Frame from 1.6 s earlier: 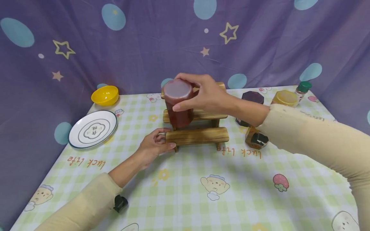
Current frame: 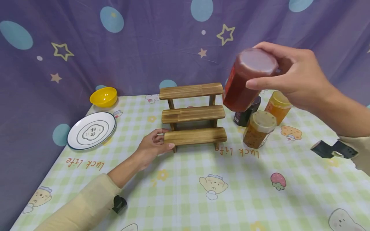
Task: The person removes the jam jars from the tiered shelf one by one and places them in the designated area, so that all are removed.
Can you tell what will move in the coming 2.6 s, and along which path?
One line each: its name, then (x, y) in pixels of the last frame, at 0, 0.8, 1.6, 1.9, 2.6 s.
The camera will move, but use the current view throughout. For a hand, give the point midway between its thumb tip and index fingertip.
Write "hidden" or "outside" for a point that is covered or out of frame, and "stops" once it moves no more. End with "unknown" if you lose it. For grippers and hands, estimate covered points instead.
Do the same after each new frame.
red jam jar: (247, 80) (294, 78) (318, 108) (311, 118) (302, 129)
right hand: (245, 70) (293, 67) (316, 97) (310, 110) (306, 118)

